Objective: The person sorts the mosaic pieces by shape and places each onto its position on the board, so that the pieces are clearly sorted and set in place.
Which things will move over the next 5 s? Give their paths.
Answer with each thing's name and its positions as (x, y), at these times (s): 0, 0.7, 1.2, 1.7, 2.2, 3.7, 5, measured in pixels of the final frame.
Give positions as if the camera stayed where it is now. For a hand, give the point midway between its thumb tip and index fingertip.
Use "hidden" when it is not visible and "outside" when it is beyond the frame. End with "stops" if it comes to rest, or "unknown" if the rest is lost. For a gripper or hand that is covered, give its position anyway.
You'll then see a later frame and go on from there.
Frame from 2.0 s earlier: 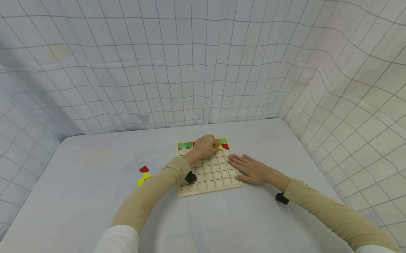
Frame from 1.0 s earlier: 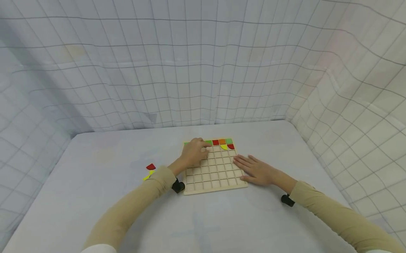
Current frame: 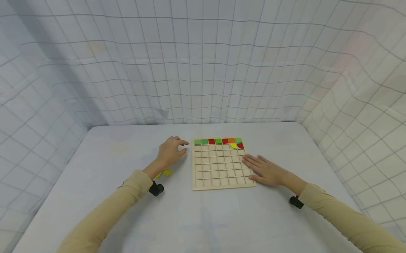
red quarter-circle mosaic piece: (162, 162) (162, 162) (163, 162) (162, 160) (162, 159) (176, 155) (205, 150)
left hand: (181, 147) (161, 151) (157, 159) (156, 160) (157, 159) (172, 156) (202, 151)

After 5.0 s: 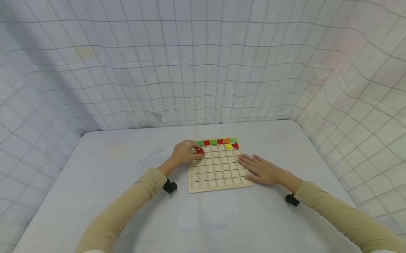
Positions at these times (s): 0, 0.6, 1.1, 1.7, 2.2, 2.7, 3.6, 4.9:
red quarter-circle mosaic piece: (200, 151) (211, 149) (217, 147) (221, 146) stops
left hand: (197, 153) (207, 149) (213, 148) (216, 147) (217, 147) (217, 147) (216, 147) (191, 147)

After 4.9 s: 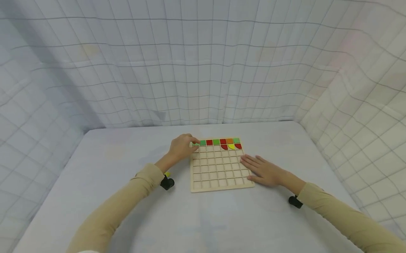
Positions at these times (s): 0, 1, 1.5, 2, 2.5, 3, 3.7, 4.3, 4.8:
yellow quarter-circle mosaic piece: (167, 174) (167, 174) (167, 174) (166, 174) (169, 175) (173, 175) (175, 174) (178, 173) (182, 169)
left hand: (193, 146) (166, 156) (160, 166) (159, 174) (162, 176) (167, 175) (170, 176) (172, 175) (177, 170)

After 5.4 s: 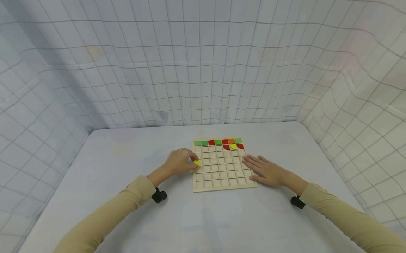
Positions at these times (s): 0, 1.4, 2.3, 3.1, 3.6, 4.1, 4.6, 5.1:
yellow quarter-circle mosaic piece: (197, 162) (217, 148) stops
left hand: (192, 164) (211, 149) (214, 147) (215, 148) (209, 149) (200, 150) (186, 151) (167, 153)

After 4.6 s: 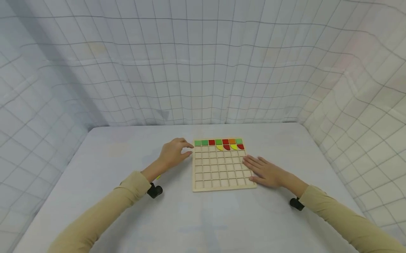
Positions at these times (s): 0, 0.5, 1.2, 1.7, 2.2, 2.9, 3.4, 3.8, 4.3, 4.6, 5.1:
yellow quarter-circle mosaic piece: hidden (158, 174) (158, 174) (158, 172) (154, 172) (153, 170) (153, 170) (153, 170) (152, 168) (155, 165) (166, 161)
left hand: (186, 150) (167, 152) (154, 164) (153, 173) (148, 173) (148, 170) (148, 170) (147, 170) (147, 169) (150, 166) (162, 162)

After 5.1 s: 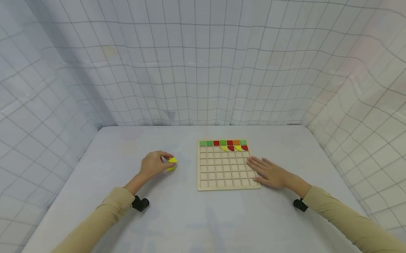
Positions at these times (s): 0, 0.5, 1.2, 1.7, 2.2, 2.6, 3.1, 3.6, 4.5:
yellow quarter-circle mosaic piece: (173, 160) (186, 158) (205, 152) (214, 148) (216, 148) stops
left hand: (168, 161) (182, 159) (201, 153) (208, 148) stops

